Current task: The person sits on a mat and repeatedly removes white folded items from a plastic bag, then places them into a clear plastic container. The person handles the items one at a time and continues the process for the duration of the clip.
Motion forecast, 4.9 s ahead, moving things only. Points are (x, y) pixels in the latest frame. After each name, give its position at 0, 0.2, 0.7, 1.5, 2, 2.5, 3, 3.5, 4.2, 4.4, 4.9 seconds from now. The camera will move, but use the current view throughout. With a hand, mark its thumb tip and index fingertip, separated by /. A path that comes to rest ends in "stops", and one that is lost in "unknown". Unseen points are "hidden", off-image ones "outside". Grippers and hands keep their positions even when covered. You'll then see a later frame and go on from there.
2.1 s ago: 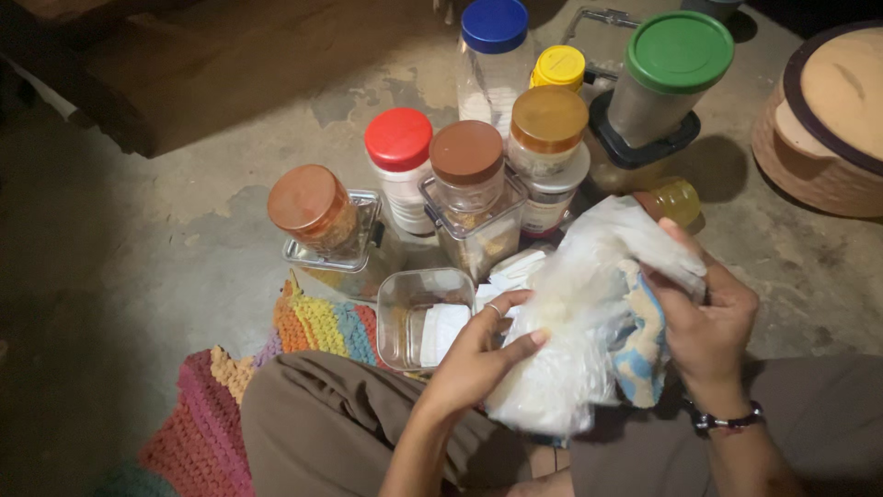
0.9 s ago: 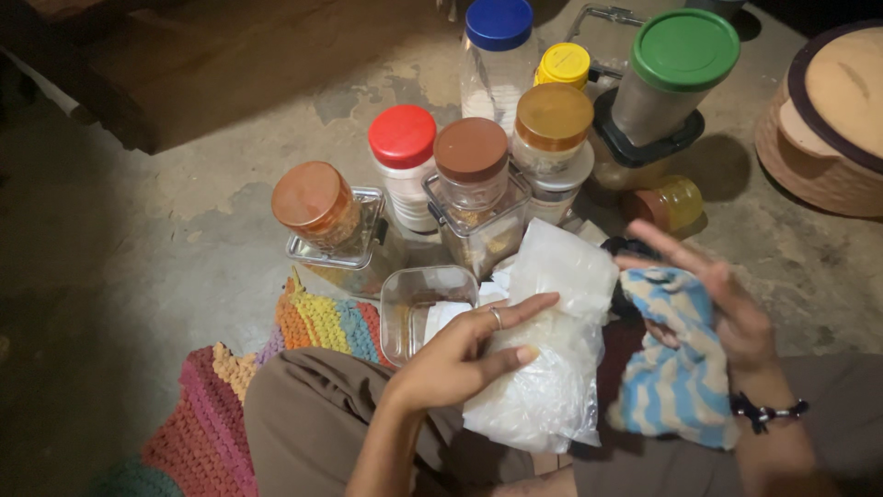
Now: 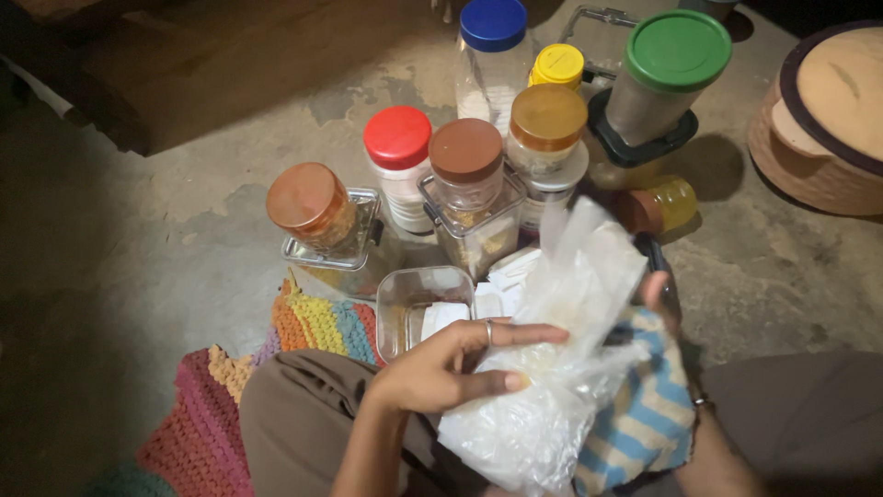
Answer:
blue and cream zigzag cloth: (640, 403) (638, 380) (630, 320) (652, 387) (617, 361) (610, 359) (608, 362) (613, 361) (606, 366) (611, 367) (607, 374)
large white plastic bag: (549, 362) (551, 345) (537, 375) (539, 370) (535, 352) (537, 348) (547, 331) (553, 314) (571, 288) (568, 294) (558, 312)
left hand: (523, 390)/(560, 337) (516, 391)/(549, 304) (515, 396)/(545, 306) (524, 396)/(559, 318) (511, 338)/(535, 330) (529, 329)/(508, 306) (437, 290)/(515, 294) (479, 387)/(489, 296) (485, 369)/(481, 286) (500, 363)/(467, 292) (525, 377)/(525, 277)
right hand: (639, 326)/(604, 332) (639, 283)/(600, 278) (626, 309)/(605, 280) (650, 274)/(596, 293) (595, 311)/(593, 292) (596, 322)/(593, 287) (607, 295)/(602, 290) (637, 288)/(635, 273) (642, 281)/(643, 275) (637, 283)/(637, 276) (615, 289)/(615, 289)

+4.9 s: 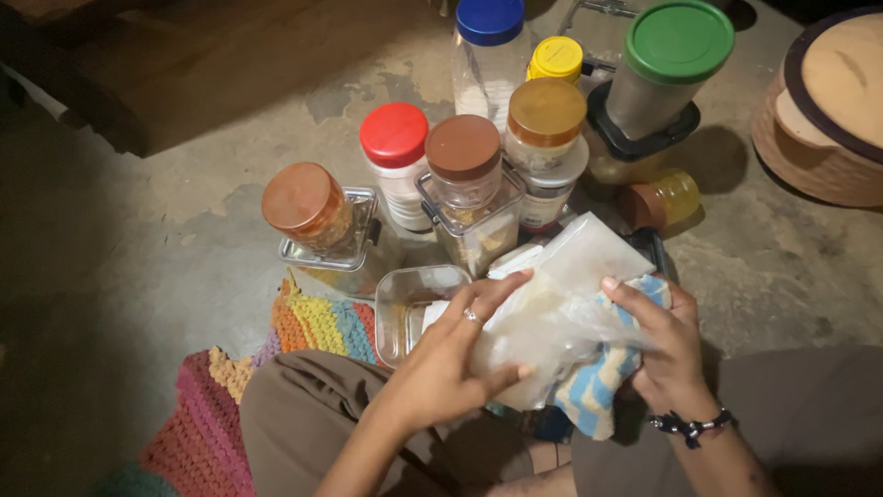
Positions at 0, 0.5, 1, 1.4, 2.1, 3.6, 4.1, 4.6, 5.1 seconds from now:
blue and cream zigzag cloth: (604, 373) (599, 353) (595, 321) (600, 315) (584, 325) (573, 385) stops
large white plastic bag: (555, 311) (532, 326) (524, 335) (519, 331) (517, 328) (441, 306) (450, 321) (452, 331) (445, 331)
left hand: (521, 377)/(520, 276) (519, 354)/(501, 265) (484, 338)/(496, 274) (461, 311)/(501, 289) (461, 270)/(496, 278) (436, 300)/(402, 273) (441, 319)/(412, 281) (431, 311)/(430, 293) (421, 326)/(426, 328)
right hand: (612, 287)/(612, 286) (593, 315)/(600, 284) (573, 366)/(557, 319) (577, 358)/(557, 318) (559, 381)/(535, 341) (543, 313)/(528, 309) (545, 308)/(530, 307) stops

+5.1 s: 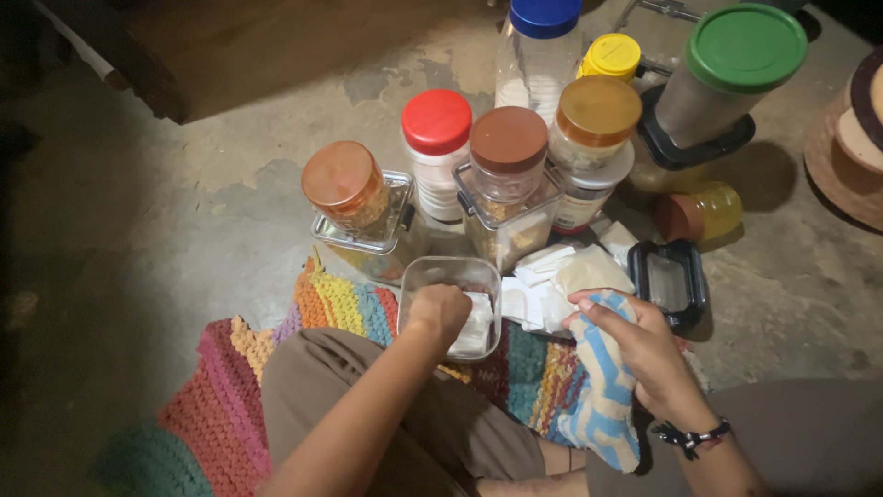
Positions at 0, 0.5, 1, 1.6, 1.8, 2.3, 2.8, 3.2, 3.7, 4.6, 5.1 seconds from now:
blue and cream zigzag cloth: (603, 384) (605, 380) (603, 375) (620, 373) (644, 369) (697, 350) (691, 335) (661, 364) (670, 364) (647, 310) (593, 269)
cream folded plastic bag: (592, 273) (592, 273) (592, 273) (592, 273) (592, 273) (617, 263) (605, 275) (620, 293) (611, 317) (612, 288) (587, 254)
left hand: (448, 315)/(453, 318) (456, 330)/(457, 331) (451, 344)/(457, 327) (446, 319)/(451, 318) (457, 306)/(462, 301) (615, 332)/(621, 263) (610, 318)/(583, 251) (647, 345)/(592, 266) (590, 299)/(597, 294) (612, 316)/(633, 311) (575, 274)/(590, 262)
right hand: (588, 307)/(572, 303) (588, 307)/(572, 300) (589, 303)/(574, 298) (610, 299)/(593, 291) (639, 289)/(621, 286) (710, 265)/(693, 265) (715, 290)/(718, 245) (655, 295)/(650, 274) (663, 294)/(660, 266) (651, 263)/(668, 245) (591, 304)/(599, 256)

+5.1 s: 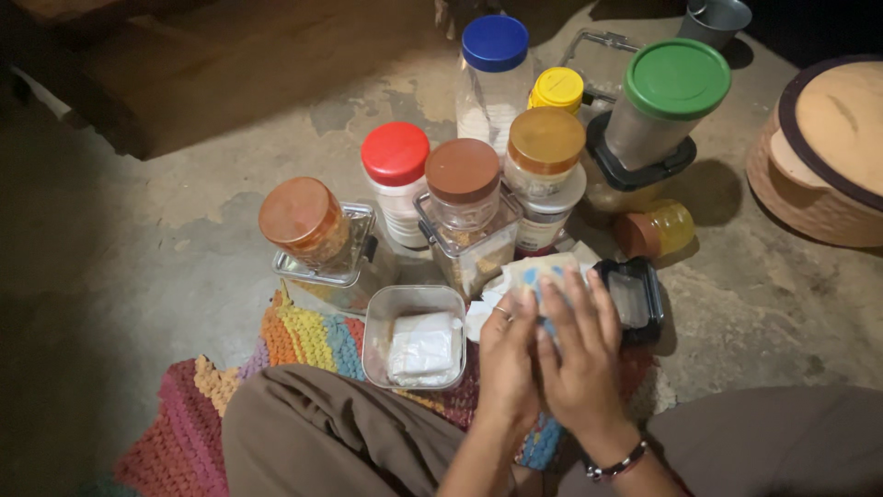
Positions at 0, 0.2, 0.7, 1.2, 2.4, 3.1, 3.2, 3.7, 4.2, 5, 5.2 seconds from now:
blue and cream zigzag cloth: (541, 293) (576, 314) (608, 404) (566, 388) (656, 427) (541, 319) (555, 325) (531, 345) (609, 341) (601, 337) (584, 329)
cream folded plastic bag: (538, 276) (544, 294) (548, 304) (526, 291) (513, 308) (537, 286) (524, 301) (526, 281) (504, 298) (513, 313) (515, 312)
left hand: (526, 297)/(541, 284) (562, 312)/(558, 285) (549, 308)/(537, 278) (502, 304)/(533, 295) (493, 294)/(506, 270) (516, 314)/(551, 298) (517, 321)/(553, 304) (479, 287)/(544, 275) (436, 275)/(494, 240) (481, 273)/(513, 244) (498, 277)/(508, 252)
right hand: (541, 327)/(546, 280) (584, 307)/(592, 266) (604, 304)/(578, 286) (550, 363)/(539, 320) (611, 394)/(598, 353) (551, 328)/(548, 293) (561, 319)/(566, 286) (556, 358)/(538, 323) (612, 319)/(618, 286) (581, 329)/(582, 269) (572, 344)/(560, 294)

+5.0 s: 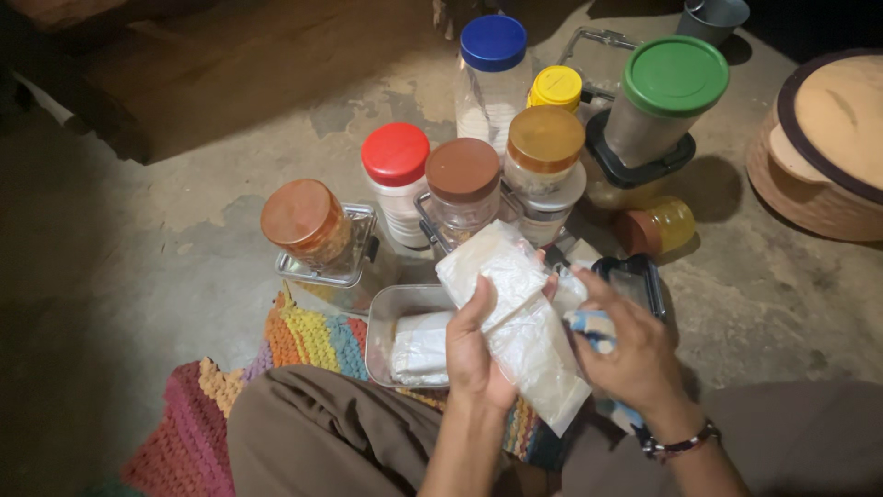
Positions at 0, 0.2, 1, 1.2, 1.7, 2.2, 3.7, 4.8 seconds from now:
blue and cream zigzag cloth: (597, 338) (581, 330) (586, 391) (584, 392) (580, 385) (583, 360) (573, 376) (610, 363)
cream folded plastic bag: (510, 315) (512, 314) (549, 300) (538, 298) (546, 304) (459, 314) (427, 342) (427, 345)
small white folded plastic bag: hidden hidden hidden hidden hidden (530, 329) (530, 329) (559, 319)
left hand: (477, 275)/(509, 246) (495, 279)/(505, 254) (531, 322)/(539, 276) (528, 303)/(536, 287) (477, 288)/(492, 273) (440, 309)/(427, 275) (426, 379)/(446, 362) (531, 344)/(526, 323)
right hand: (578, 330)/(578, 270) (569, 345)/(556, 295) (565, 326)/(568, 326) (563, 323)/(568, 317) (573, 334)/(575, 312) (569, 323)/(584, 293) (555, 323)/(563, 306) (608, 304)/(616, 286)

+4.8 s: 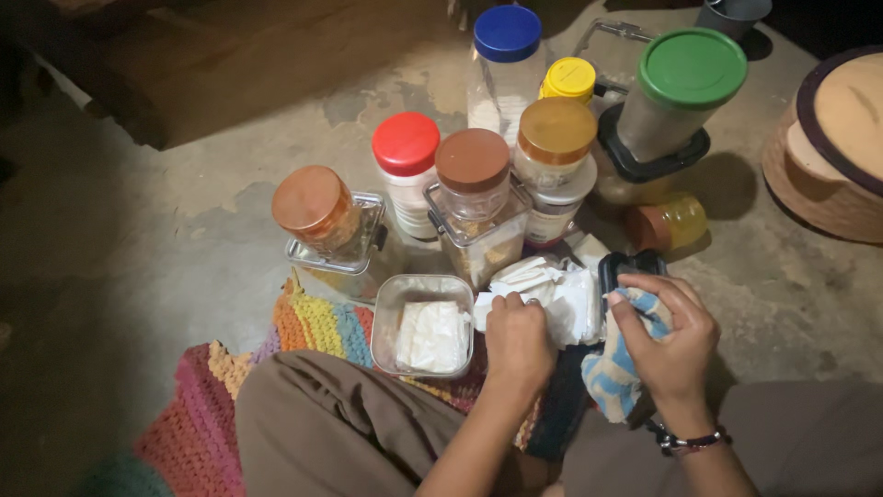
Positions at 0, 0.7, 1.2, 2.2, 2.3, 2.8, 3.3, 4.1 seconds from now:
blue and cream zigzag cloth: (618, 356) (572, 321) (557, 327) (632, 394) (627, 397) (591, 365) (553, 333) (584, 367)
small white folded plastic bag: (568, 312) (575, 278) (569, 279) (553, 302) (560, 308) (546, 319) (540, 303) (543, 316)
left hand: (539, 336)/(535, 316) (562, 340)/(561, 288) (551, 343)/(556, 307) (538, 335)/(533, 280) (547, 336)/(544, 281) (517, 303)/(539, 288) (522, 313)/(538, 287) (563, 333)/(558, 288)
right hand: (618, 298)/(627, 280) (591, 333)/(571, 303) (581, 342)/(558, 310) (616, 315)/(594, 296) (601, 325)/(587, 312) (595, 365)/(568, 322) (567, 346)/(548, 316) (589, 340)/(568, 309)

